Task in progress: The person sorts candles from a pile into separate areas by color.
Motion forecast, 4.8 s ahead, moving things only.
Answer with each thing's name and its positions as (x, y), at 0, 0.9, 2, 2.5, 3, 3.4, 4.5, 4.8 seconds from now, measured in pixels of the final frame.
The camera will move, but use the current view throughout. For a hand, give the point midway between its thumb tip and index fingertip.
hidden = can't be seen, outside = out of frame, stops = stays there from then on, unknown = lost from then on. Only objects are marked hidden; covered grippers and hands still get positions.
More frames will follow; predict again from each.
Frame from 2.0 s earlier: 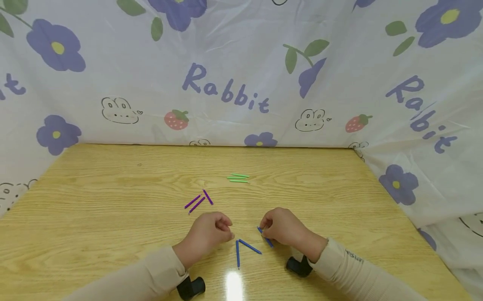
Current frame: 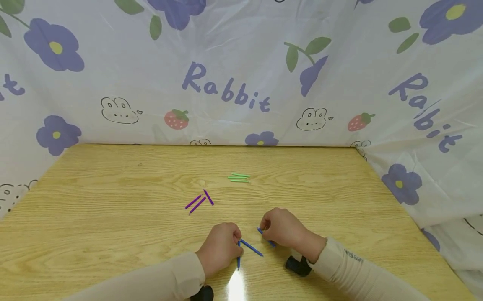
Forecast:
blue candle: (266, 237) (271, 223) (287, 198) stops
right hand: (257, 232) (260, 218) (277, 193) (278, 192) (280, 193) (280, 193) (279, 186) (277, 186)

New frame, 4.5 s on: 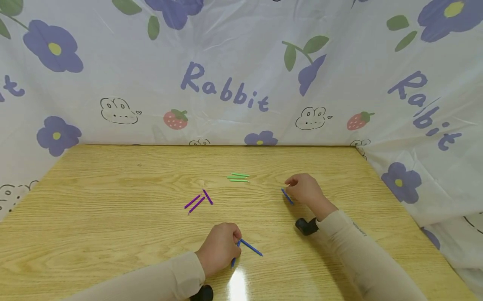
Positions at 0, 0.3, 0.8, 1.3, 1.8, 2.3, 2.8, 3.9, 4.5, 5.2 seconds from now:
blue candle: (251, 247) (251, 247) (251, 247) (251, 247) (251, 247) (251, 247) (250, 247) (252, 246) (258, 230) (271, 213)
right hand: (279, 186) (276, 186) (267, 196) (256, 216) (247, 235) (242, 245) (242, 247) (246, 244) (253, 227) (264, 211)

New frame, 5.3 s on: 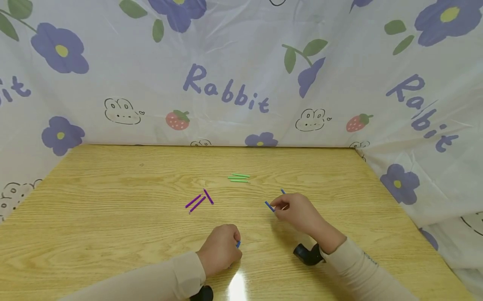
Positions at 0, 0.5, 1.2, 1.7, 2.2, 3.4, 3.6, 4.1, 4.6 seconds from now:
blue candle: (273, 210) (285, 198) (295, 193) stops
blue candle: (236, 252) (236, 252) (236, 252) (236, 251) (236, 251) (239, 246) (244, 238) (255, 219) (267, 206)
left hand: (233, 249) (233, 249) (232, 248) (232, 248) (232, 248) (236, 240) (240, 233) (251, 213) (261, 201)
right hand: (266, 208) (278, 195) (287, 191) stops

